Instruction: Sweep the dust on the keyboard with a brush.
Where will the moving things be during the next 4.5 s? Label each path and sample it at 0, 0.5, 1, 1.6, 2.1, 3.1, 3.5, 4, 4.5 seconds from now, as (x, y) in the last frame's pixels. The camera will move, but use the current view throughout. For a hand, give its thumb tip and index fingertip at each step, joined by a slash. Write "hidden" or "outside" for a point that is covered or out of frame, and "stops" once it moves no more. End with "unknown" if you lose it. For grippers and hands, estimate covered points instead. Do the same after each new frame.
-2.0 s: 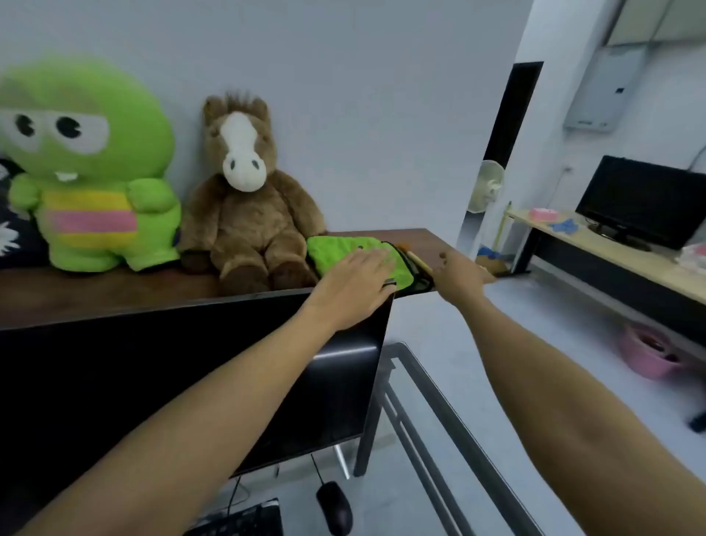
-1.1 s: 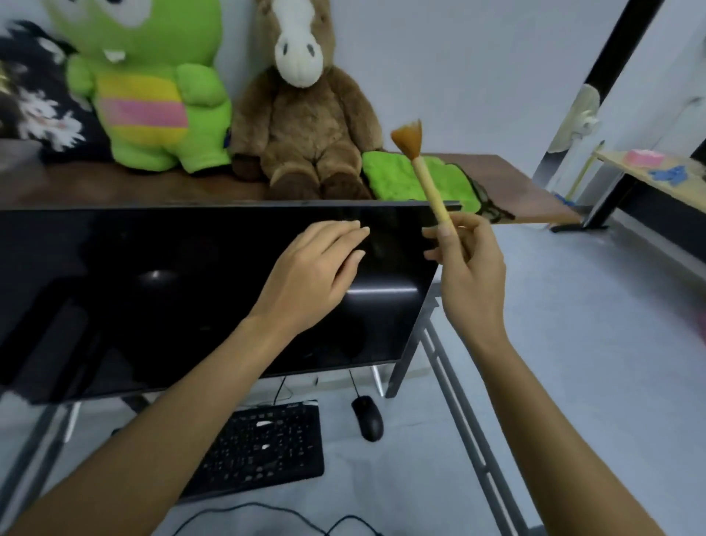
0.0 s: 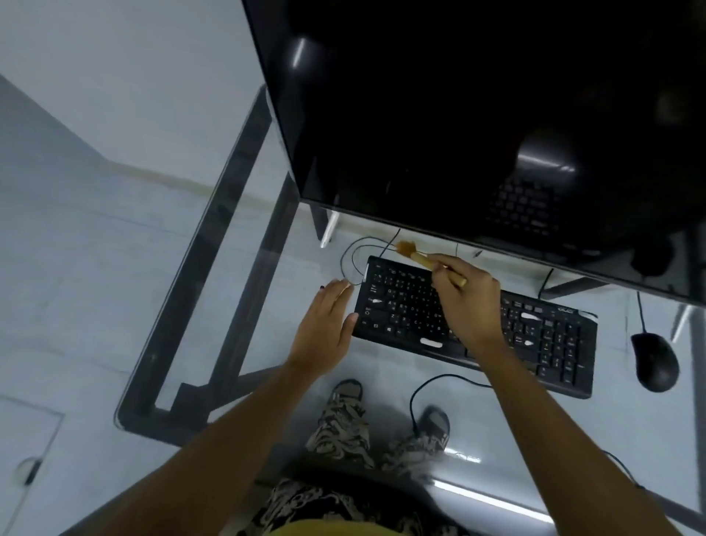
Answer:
small yellow-handled brush: (430, 263) (419, 267) (430, 311) (415, 343) (380, 348) (420, 298) (464, 286) (438, 319) (502, 313)
left hand: (354, 311)/(348, 286) (354, 312)/(352, 288) (346, 315)/(352, 296) (347, 314)/(353, 295) (337, 320)/(355, 291) (349, 315)/(353, 293) (350, 317)/(355, 293) (353, 318)/(355, 296) (361, 312)/(360, 282)
right hand: (441, 268)/(428, 258) (419, 265)/(414, 265) (437, 311)/(420, 306) (422, 345)/(408, 332) (384, 352)/(370, 340) (430, 305)/(420, 286) (472, 291)/(465, 276) (455, 320)/(440, 309) (508, 317)/(495, 307)

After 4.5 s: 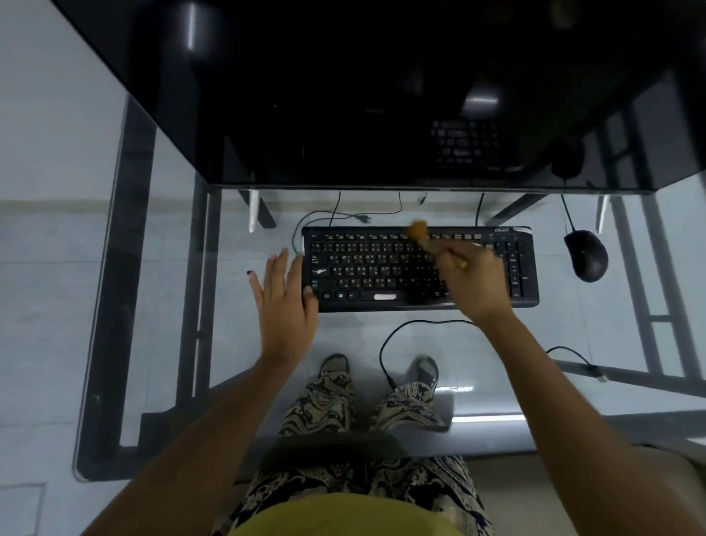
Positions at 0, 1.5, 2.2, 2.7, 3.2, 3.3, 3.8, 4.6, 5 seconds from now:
small yellow-handled brush: (437, 246) (494, 306) (563, 299) (590, 267) (542, 250) (571, 261) (570, 313) (571, 300) (594, 252)
left hand: (305, 287)/(297, 257) (425, 306)/(415, 272) (448, 337)/(439, 295) (444, 345)/(436, 299) (439, 331)/(436, 297) (441, 334)/(438, 300) (447, 337)/(440, 300) (443, 346)/(438, 301) (443, 345)/(439, 300)
right hand: (443, 249)/(429, 243) (485, 295)/(476, 301) (564, 305)/(548, 303) (589, 272)/(575, 272) (543, 250)/(536, 259) (562, 250)/(558, 265) (568, 312)/(559, 322) (578, 300)/(562, 298) (603, 252)/(582, 243)

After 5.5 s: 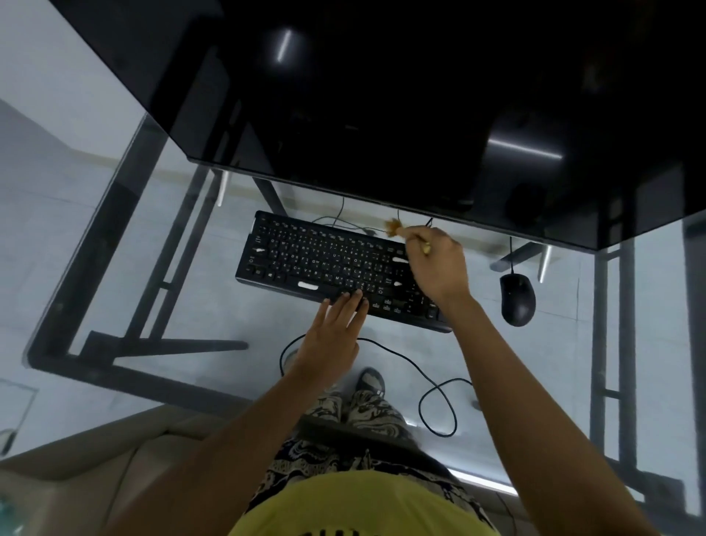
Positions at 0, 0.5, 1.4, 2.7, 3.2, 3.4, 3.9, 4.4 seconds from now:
small yellow-handled brush: (409, 235) (390, 249) (375, 250) (331, 217) (381, 245) (389, 253) (581, 366) (573, 389)
left hand: (353, 345)/(359, 302) (320, 331)/(319, 291) (236, 305)/(248, 279) (227, 286)/(240, 263) (244, 269)/(259, 248) (275, 263)/(290, 243) (454, 306)/(473, 284) (542, 368)/(554, 339)
right hand: (410, 237)/(397, 234) (403, 240)/(396, 241) (344, 237)/(347, 246) (297, 208)/(298, 219) (352, 232)/(345, 245) (367, 245)/(357, 259) (581, 396)/(582, 382) (578, 423)/(592, 413)

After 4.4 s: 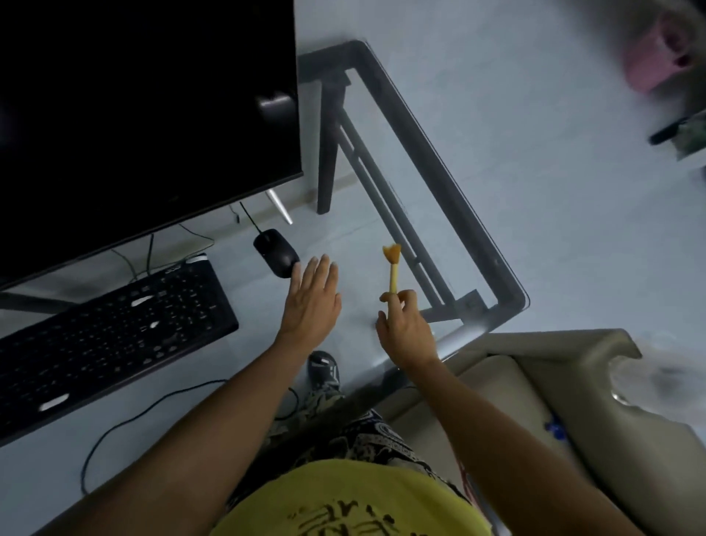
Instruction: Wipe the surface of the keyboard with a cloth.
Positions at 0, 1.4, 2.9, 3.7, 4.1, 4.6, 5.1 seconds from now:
small yellow-handled brush: (393, 280) hidden (251, 383) hidden hidden hidden hidden
green cleaning cloth: hidden outside outside (18, 366) (27, 374) outside outside
left hand: (334, 295)/(328, 265) outside outside outside outside outside outside
right hand: (381, 316)/(386, 300) outside outside outside (21, 378)/outside outside outside

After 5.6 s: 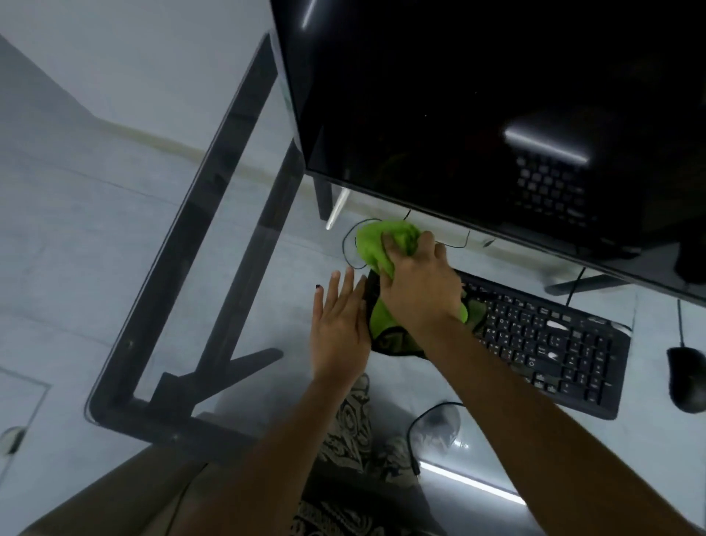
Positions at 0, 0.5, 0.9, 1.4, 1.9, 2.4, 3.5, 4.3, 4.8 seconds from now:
green cleaning cloth: (404, 285) (398, 316) (414, 315) (402, 307) (463, 323) (424, 352) (485, 363) (411, 325) (426, 324)
left hand: (358, 301)/(359, 275) (369, 312)/(364, 282) (366, 307)/(365, 281) (365, 309)/(366, 284) (374, 282)/(380, 256) (371, 280)/(381, 254) (377, 283)/(381, 249) (355, 286)/(362, 254) (373, 285)/(380, 254)
right hand: (387, 271)/(393, 233) (380, 315)/(383, 279) (402, 312)/(408, 275) (389, 297)/(397, 262) (440, 302)/(455, 276) (400, 347)/(391, 311) (458, 372)/(440, 344) (387, 309)/(397, 280) (416, 310)/(418, 278)

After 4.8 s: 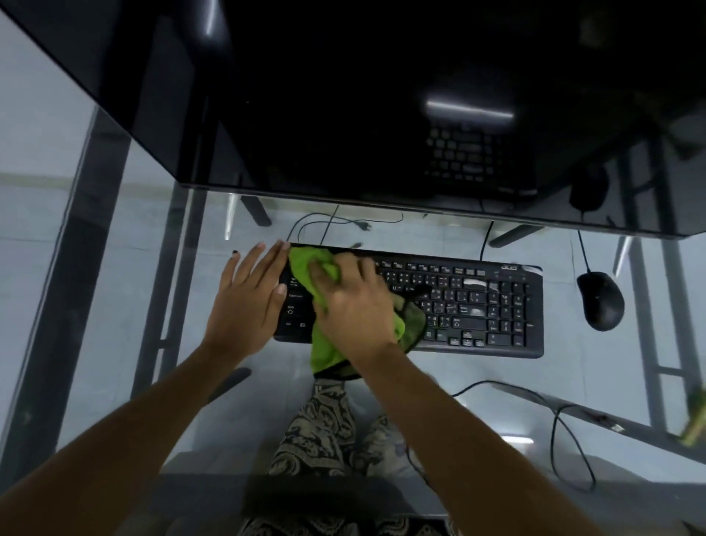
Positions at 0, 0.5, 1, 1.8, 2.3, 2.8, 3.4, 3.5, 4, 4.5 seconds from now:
green cleaning cloth: (340, 309) (410, 299) (462, 308) (475, 303) (453, 301) (502, 307) (458, 302) (443, 304) (548, 324) (504, 333)
left hand: (279, 283)/(281, 249) (280, 281)/(283, 247) (275, 281)/(274, 245) (278, 282)/(277, 246) (276, 283)/(277, 246) (350, 292)/(340, 251) (416, 342)/(391, 287) stops
right hand: (327, 298)/(321, 265) (397, 281)/(402, 250) (447, 295)/(448, 262) (461, 267)/(472, 252) (430, 278)/(440, 252) (489, 283)/(499, 257) (437, 273)/(440, 247) (424, 281)/(424, 255) (540, 298)/(548, 276) (483, 326)/(472, 291)

